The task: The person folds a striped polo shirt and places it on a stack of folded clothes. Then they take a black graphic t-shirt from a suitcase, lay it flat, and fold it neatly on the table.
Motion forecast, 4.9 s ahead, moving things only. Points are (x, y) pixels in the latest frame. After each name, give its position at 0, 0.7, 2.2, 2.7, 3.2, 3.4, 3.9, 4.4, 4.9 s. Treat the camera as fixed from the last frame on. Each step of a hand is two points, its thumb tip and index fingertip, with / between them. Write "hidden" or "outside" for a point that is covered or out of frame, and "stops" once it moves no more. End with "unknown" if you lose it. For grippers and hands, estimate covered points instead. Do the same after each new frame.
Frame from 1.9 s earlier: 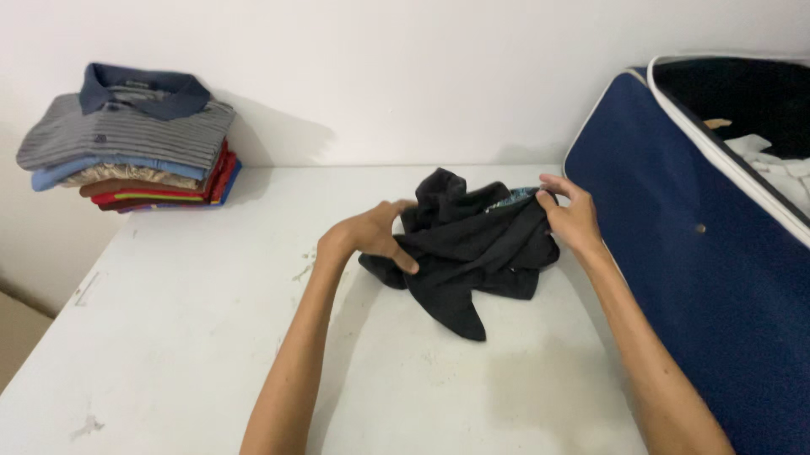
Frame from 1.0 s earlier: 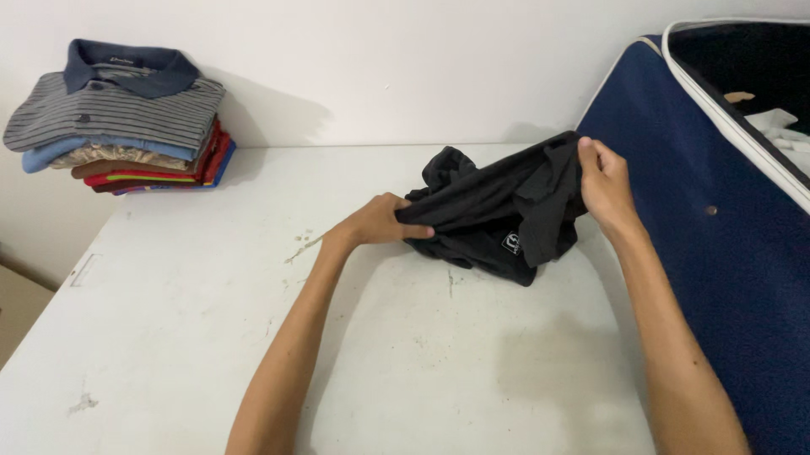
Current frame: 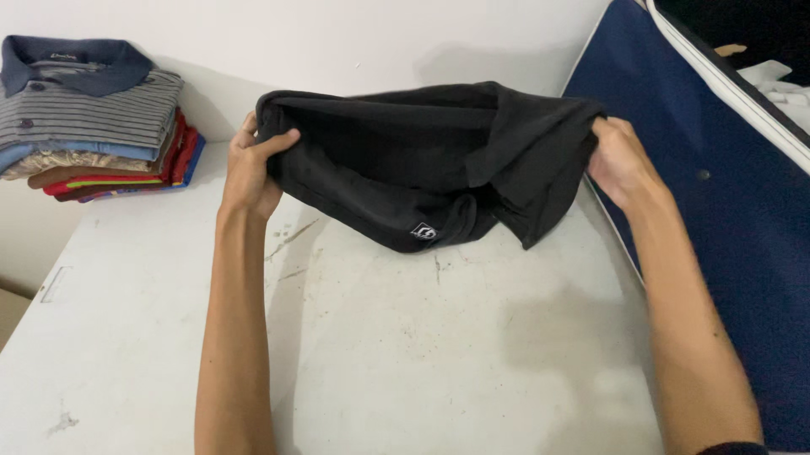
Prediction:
black graphic t-shirt: (430, 158) (464, 192) (399, 190) (391, 185) (392, 183) (388, 184) (402, 200) (397, 200) (422, 214)
left hand: (294, 132)/(285, 103) (443, 240)/(433, 214) (341, 234)/(335, 193) (364, 187)/(355, 203) (365, 208)/(358, 190) (364, 212)/(369, 185) (318, 191)/(332, 182) (321, 234)/(307, 189) (306, 177)/(305, 194)
right hand: (581, 113)/(557, 119) (599, 129)/(580, 101) (540, 179)/(538, 169) (542, 140)/(560, 98) (524, 162)/(530, 123) (474, 207)/(474, 179) (532, 148)/(521, 159) (480, 225)/(472, 203) (570, 127)/(549, 141)

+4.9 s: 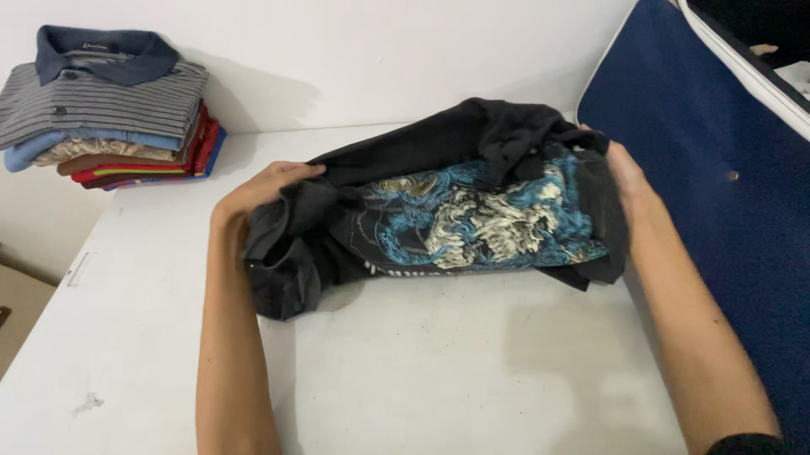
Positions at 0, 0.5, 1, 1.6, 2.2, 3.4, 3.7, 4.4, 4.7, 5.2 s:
black graphic t-shirt: (437, 212) (439, 222) (428, 248) (447, 235) (438, 239) (426, 233) (409, 222) (414, 196) (403, 192) (408, 199)
left hand: (322, 173)/(320, 190) (309, 244)/(310, 195) (290, 197)/(285, 203) (299, 177)/(283, 160) (252, 182)/(249, 165) (363, 205)/(339, 172) (361, 179)/(353, 174) (418, 210)/(415, 193) (401, 221)/(408, 221) (412, 239)/(405, 212)
right hand: (588, 128)/(566, 143) (558, 235)/(558, 209) (508, 209)/(517, 206) (573, 153)/(591, 131) (547, 184)/(546, 170) (513, 192)/(513, 173) (467, 265)/(473, 241) (480, 226)/(475, 226) (480, 257)/(501, 238) (523, 159)/(525, 169)

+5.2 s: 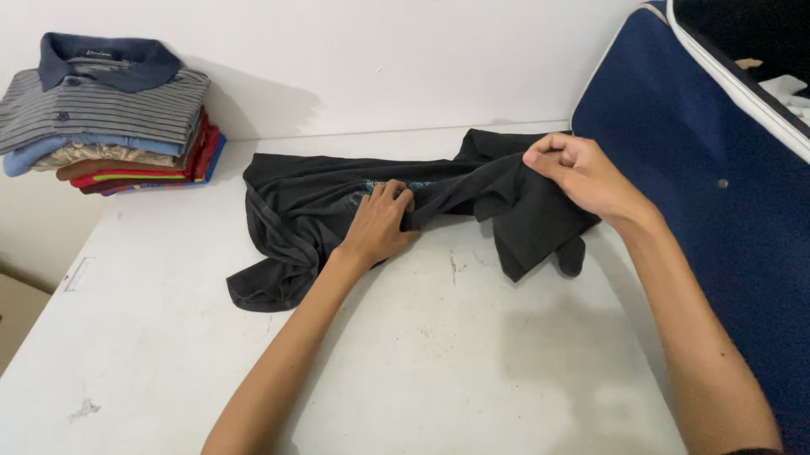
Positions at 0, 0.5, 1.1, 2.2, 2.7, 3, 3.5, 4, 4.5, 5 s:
black graphic t-shirt: (411, 196) (428, 186) (432, 189) (419, 233) (428, 249) (420, 251) (421, 270) (424, 268) (423, 263) (431, 257)
left hand: (415, 237)/(408, 210) (369, 181)/(370, 167) (276, 200)/(291, 185) (308, 205)/(293, 184) (306, 184)/(290, 185) (318, 194)/(296, 172) (279, 182)/(261, 174) (248, 180)/(231, 173) (250, 156)/(238, 143) (252, 166)/(244, 136)
right hand: (528, 157)/(529, 167) (567, 129)/(557, 143) (628, 108)/(614, 119) (532, 241)/(540, 180) (526, 216)/(543, 184) (510, 229)/(521, 184) (546, 175)/(534, 161) (553, 144)/(553, 138) (541, 51)/(539, 42) (516, 152)/(520, 135)

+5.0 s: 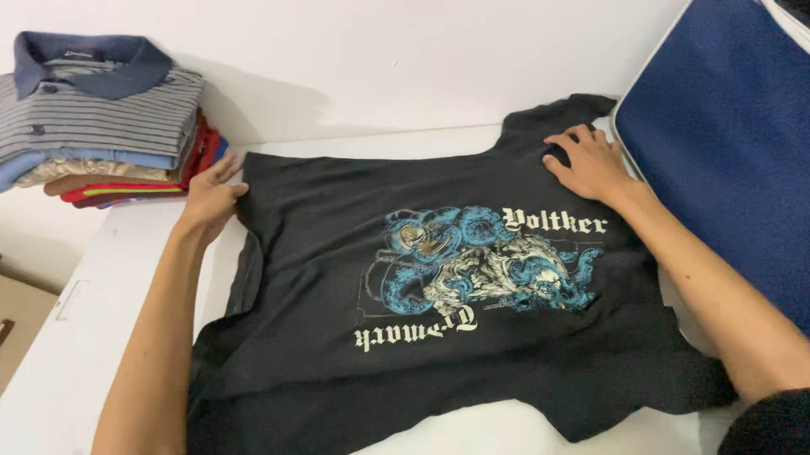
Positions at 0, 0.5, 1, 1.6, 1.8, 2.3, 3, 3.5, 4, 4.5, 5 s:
black graphic t-shirt: (449, 284) (452, 277) (451, 272) (443, 273) (446, 272) (449, 270) (451, 275) (444, 270) (445, 274) (436, 276) (420, 279)
left hand: (246, 185)/(235, 149) (344, 191)/(325, 174) (256, 225)/(215, 226) (237, 206)/(223, 204) (234, 216)/(227, 213) (261, 168)/(231, 174) (260, 142)/(248, 142) (234, 138)/(244, 129) (258, 163)/(253, 142) (440, 137)/(436, 129) (499, 127)/(501, 124)
right hand: (547, 164)/(550, 142) (470, 174)/(474, 154) (452, 183)/(458, 156) (335, 304)/(323, 251) (343, 304)/(331, 253) (595, 111)/(603, 115) (569, 117)/(575, 123) (567, 98)/(562, 79) (569, 124)/(570, 111) (561, 124)/(556, 117) (564, 114)/(554, 95)

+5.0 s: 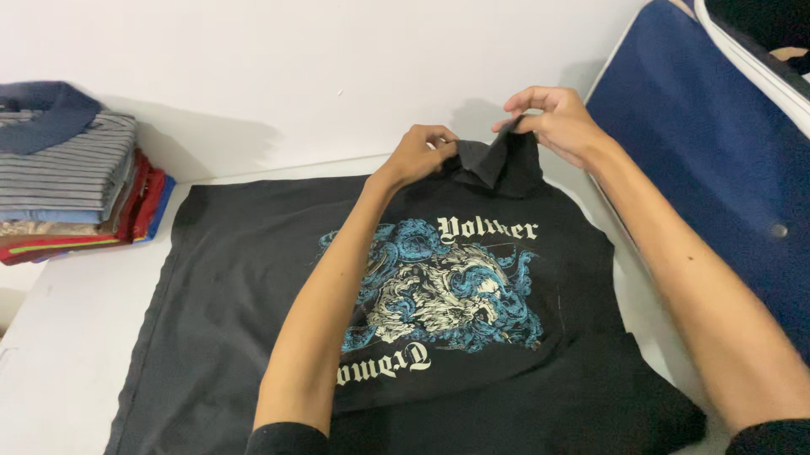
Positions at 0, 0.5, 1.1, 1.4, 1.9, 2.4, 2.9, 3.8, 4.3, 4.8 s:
black graphic t-shirt: (386, 310) (386, 308) (399, 306) (398, 304) (397, 299) (379, 301) (380, 292) (384, 286) (378, 300) (381, 303)
left hand: (454, 146)/(457, 142) (451, 129)/(438, 103) (259, 203)/(244, 185) (251, 202)/(225, 181) (252, 199)/(222, 178) (338, 228)/(317, 191) (426, 179)/(424, 175) (489, 166)/(472, 135) (454, 212)/(438, 184) (245, 279)/(220, 243)
right hand: (516, 129)/(503, 111) (522, 97)/(519, 99) (443, 174)/(444, 162) (419, 186)/(417, 160) (416, 180)/(416, 155) (456, 211)/(463, 191) (535, 154)/(532, 147) (508, 172)/(504, 147) (527, 190)/(527, 170) (527, 232)/(528, 187)

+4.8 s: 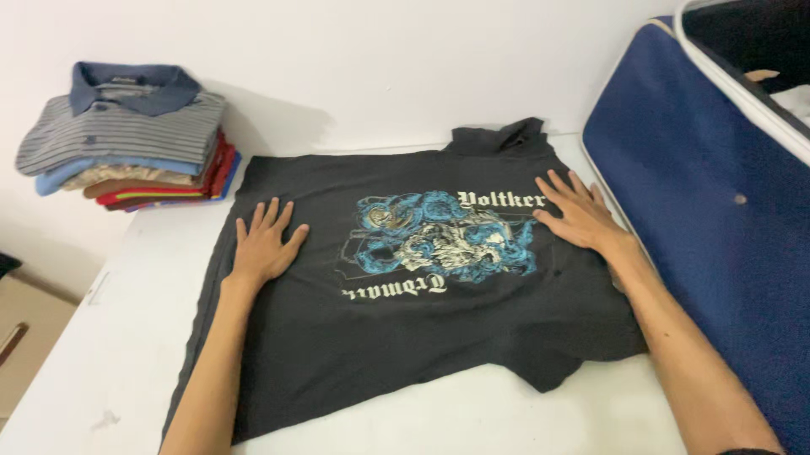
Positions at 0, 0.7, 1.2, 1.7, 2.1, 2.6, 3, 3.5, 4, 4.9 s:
black graphic t-shirt: (411, 263) (423, 266) (417, 257) (414, 255) (420, 251) (412, 247) (410, 247) (423, 253) (422, 252) (434, 255)
left hand: (306, 230)/(288, 201) (313, 182)/(296, 164) (303, 180)/(283, 164) (391, 196)/(395, 189) (598, 340)/(566, 311) (527, 263)/(535, 249) (554, 298)/(551, 254) (577, 382)/(598, 385) (471, 224)/(463, 201) (276, 230)/(272, 216)
right hand: (537, 216)/(540, 181) (478, 172)/(483, 150) (466, 163)/(475, 139) (573, 188)/(568, 180) (577, 215)/(577, 201) (573, 213)/(572, 201) (571, 213)/(570, 200) (570, 213)/(570, 200) (552, 206)/(562, 188) (524, 243)/(536, 203)

